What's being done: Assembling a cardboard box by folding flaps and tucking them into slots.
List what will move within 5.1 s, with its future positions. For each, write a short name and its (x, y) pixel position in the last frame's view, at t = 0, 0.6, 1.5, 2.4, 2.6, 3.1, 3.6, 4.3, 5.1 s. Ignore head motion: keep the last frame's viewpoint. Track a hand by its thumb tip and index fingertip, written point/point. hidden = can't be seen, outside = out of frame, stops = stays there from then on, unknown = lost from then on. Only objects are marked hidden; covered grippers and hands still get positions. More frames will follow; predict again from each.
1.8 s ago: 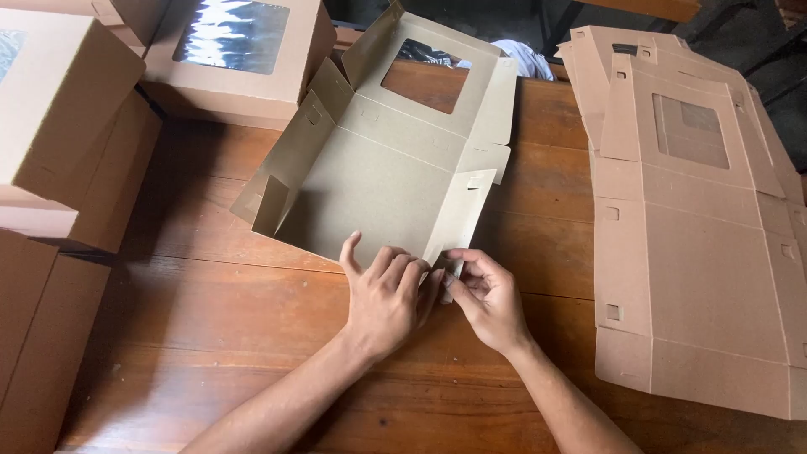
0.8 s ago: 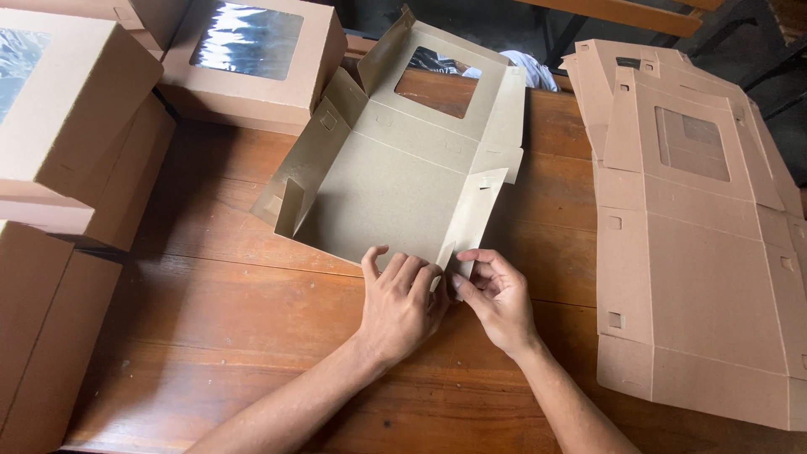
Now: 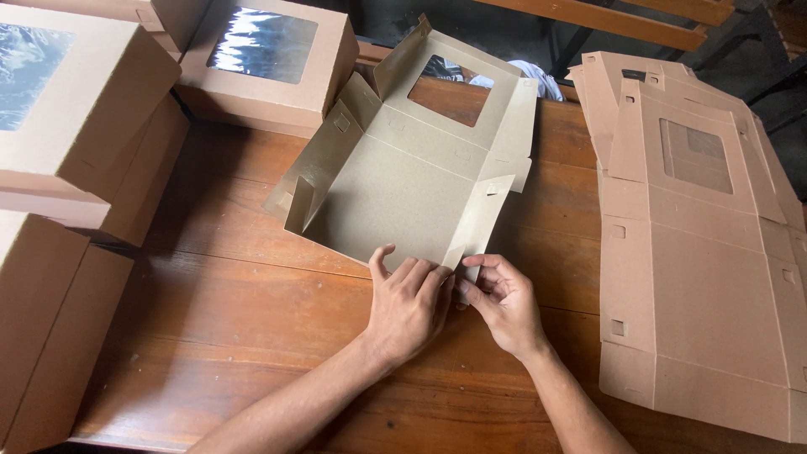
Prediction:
left hand: (450, 277)/(447, 276) (452, 281)/(450, 278) (451, 288)/(453, 276) (448, 290)/(455, 275) (444, 291)/(453, 275) (450, 297)/(455, 274) (448, 294)/(454, 268) (453, 309)/(462, 280) (464, 297)/(465, 287)
right hand: (460, 286)/(463, 263) (462, 287)/(465, 264) (465, 283)/(470, 264) (466, 278)/(484, 246) (467, 278)/(483, 245) (474, 280)/(485, 243) (473, 278)/(492, 241) (476, 278)/(483, 248) (486, 289)/(481, 256)

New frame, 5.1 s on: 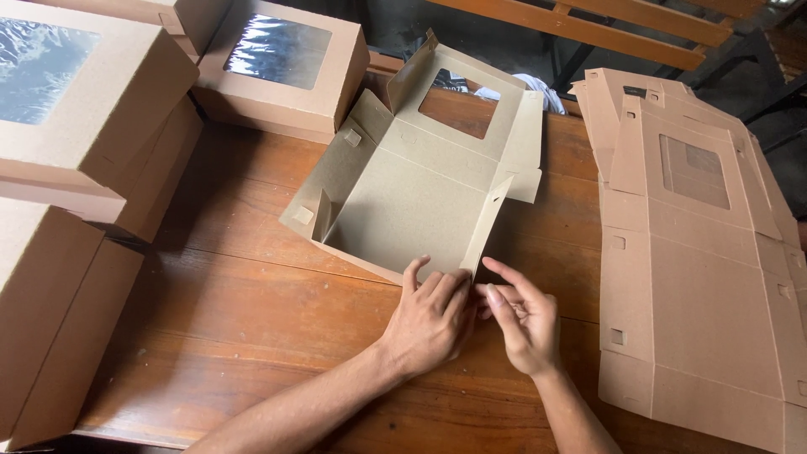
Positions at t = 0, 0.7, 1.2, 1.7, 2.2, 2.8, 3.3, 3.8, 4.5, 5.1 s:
left hand: (470, 300)/(471, 291) (443, 290)/(454, 293) (449, 284)/(451, 285) (446, 284)/(451, 287) (443, 283)/(451, 287) (449, 283)/(453, 283) (447, 289)/(452, 286) (450, 290)/(453, 296) (457, 290)/(454, 296) (458, 291)/(457, 297)
right hand: (491, 294)/(487, 261) (469, 328)/(466, 257) (449, 320)/(458, 261) (449, 322)/(457, 263) (447, 324)/(455, 264) (445, 323)/(453, 267) (459, 320)/(456, 267) (464, 313)/(461, 271) stops

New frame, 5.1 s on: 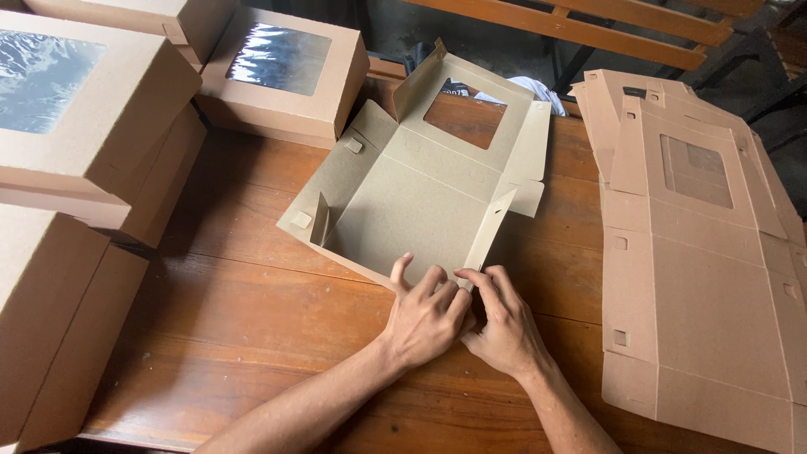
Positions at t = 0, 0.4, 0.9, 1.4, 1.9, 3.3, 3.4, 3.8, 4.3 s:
partly folded cardboard box with window lid: (430, 184) (430, 184) (429, 185) (430, 185) (430, 186) (445, 179) (451, 181) (465, 180) (468, 185)
left hand: (458, 292)/(457, 299) (451, 290)/(455, 293) (450, 289)/(454, 291) (453, 288)/(454, 290) (452, 292)/(456, 286) (347, 212)/(326, 199) (360, 221)/(339, 217) (376, 248)/(367, 237) (406, 262)/(399, 255)
right hand: (470, 316)/(458, 274) (463, 316)/(457, 276) (459, 315)/(457, 276) (459, 317)/(455, 274) (457, 319)/(457, 268) (505, 300)/(517, 277) (511, 300)/(528, 274) (535, 265)/(559, 247) (433, 289)/(447, 255)

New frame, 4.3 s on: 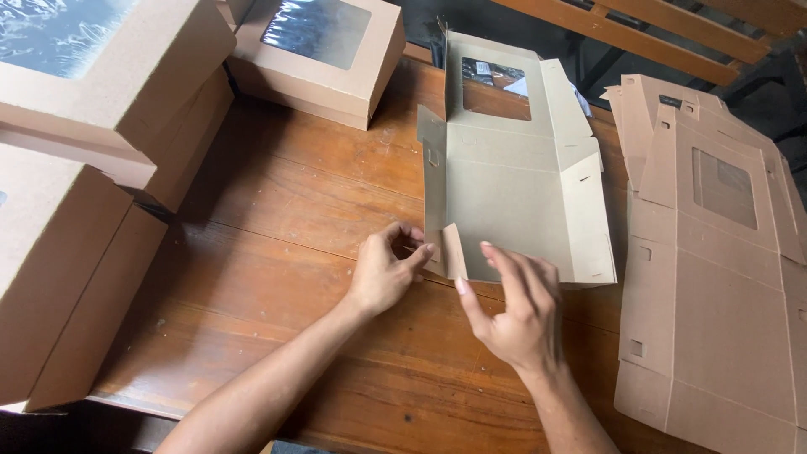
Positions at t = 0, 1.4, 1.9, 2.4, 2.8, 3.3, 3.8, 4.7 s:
left hand: (432, 252)/(425, 244) (438, 245)/(433, 242) (442, 253)/(433, 245) (442, 255)/(432, 248) (439, 258)/(434, 253) (438, 258)/(427, 253) (447, 260)/(434, 253) (449, 265)/(444, 253)
right hand: (461, 282)/(481, 249) (451, 271)/(460, 246) (445, 274)/(452, 246) (441, 278)/(449, 247) (442, 279)/(450, 248) (440, 282)/(442, 252) (442, 280)/(446, 249) (453, 274)/(451, 249)

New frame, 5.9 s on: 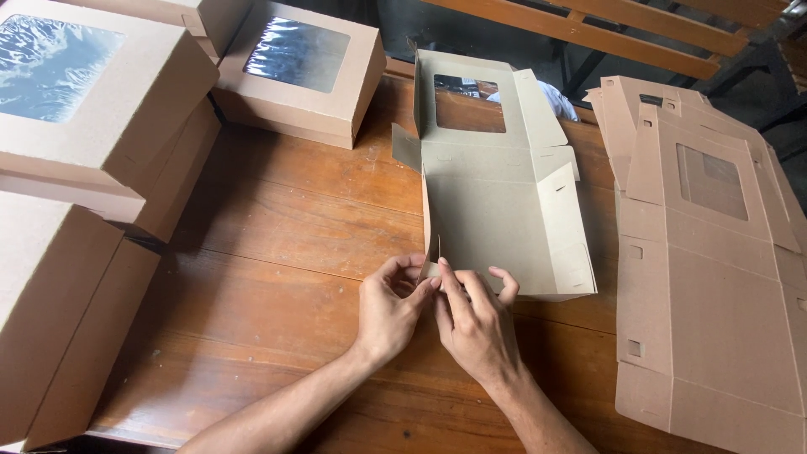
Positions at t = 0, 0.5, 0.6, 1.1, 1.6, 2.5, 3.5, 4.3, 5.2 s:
partly folded cardboard box with window lid: (484, 188) (487, 187) (487, 187) (490, 186) (490, 186) (488, 191) (483, 196) (458, 203) (462, 207)
left hand: (440, 280)/(431, 262) (436, 277)/(422, 255) (435, 276)/(413, 258) (433, 272)/(434, 263) (439, 275)/(434, 265) (450, 312)/(450, 261) (435, 277)/(419, 287) (364, 269)/(354, 284) (359, 281)/(343, 291)
right hand: (444, 289)/(438, 262) (439, 289)/(437, 263) (440, 290)/(436, 262) (432, 293)/(441, 259) (429, 299)/(443, 259) (441, 308)/(456, 262) (417, 315)/(447, 260) (507, 301)/(528, 325) (509, 316)/(538, 334)

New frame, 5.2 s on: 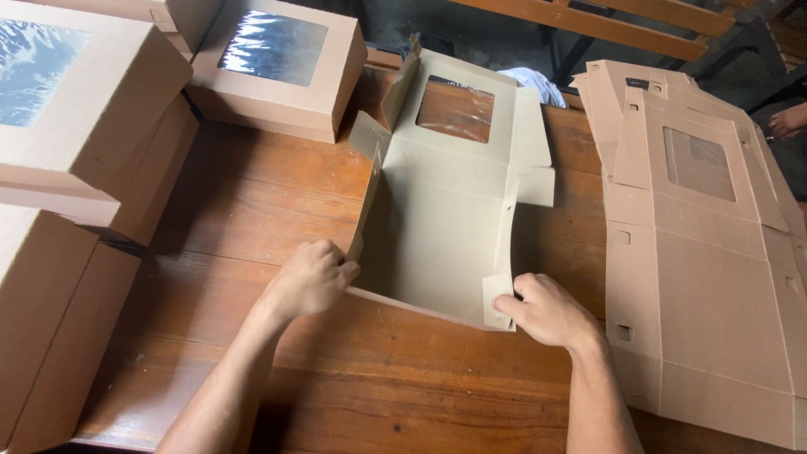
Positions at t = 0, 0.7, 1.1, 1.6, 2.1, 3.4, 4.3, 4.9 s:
partly folded cardboard box with window lid: (446, 197) (456, 129) (452, 107) (469, 126) (456, 146) (445, 157) (434, 202) (433, 211)
left hand: (345, 275)/(330, 285) (359, 240)/(344, 265) (354, 231)/(339, 248) (336, 200)/(330, 202) (314, 206)/(313, 226) (324, 209)/(323, 210) (359, 279)/(338, 301) (351, 181)/(325, 152)
right hand: (497, 304)/(526, 321) (509, 261)/(518, 290) (505, 250)/(512, 276) (460, 293)/(465, 293) (434, 302)/(453, 320) (456, 288)/(458, 295) (491, 316)/(499, 281) (528, 224)/(561, 200)

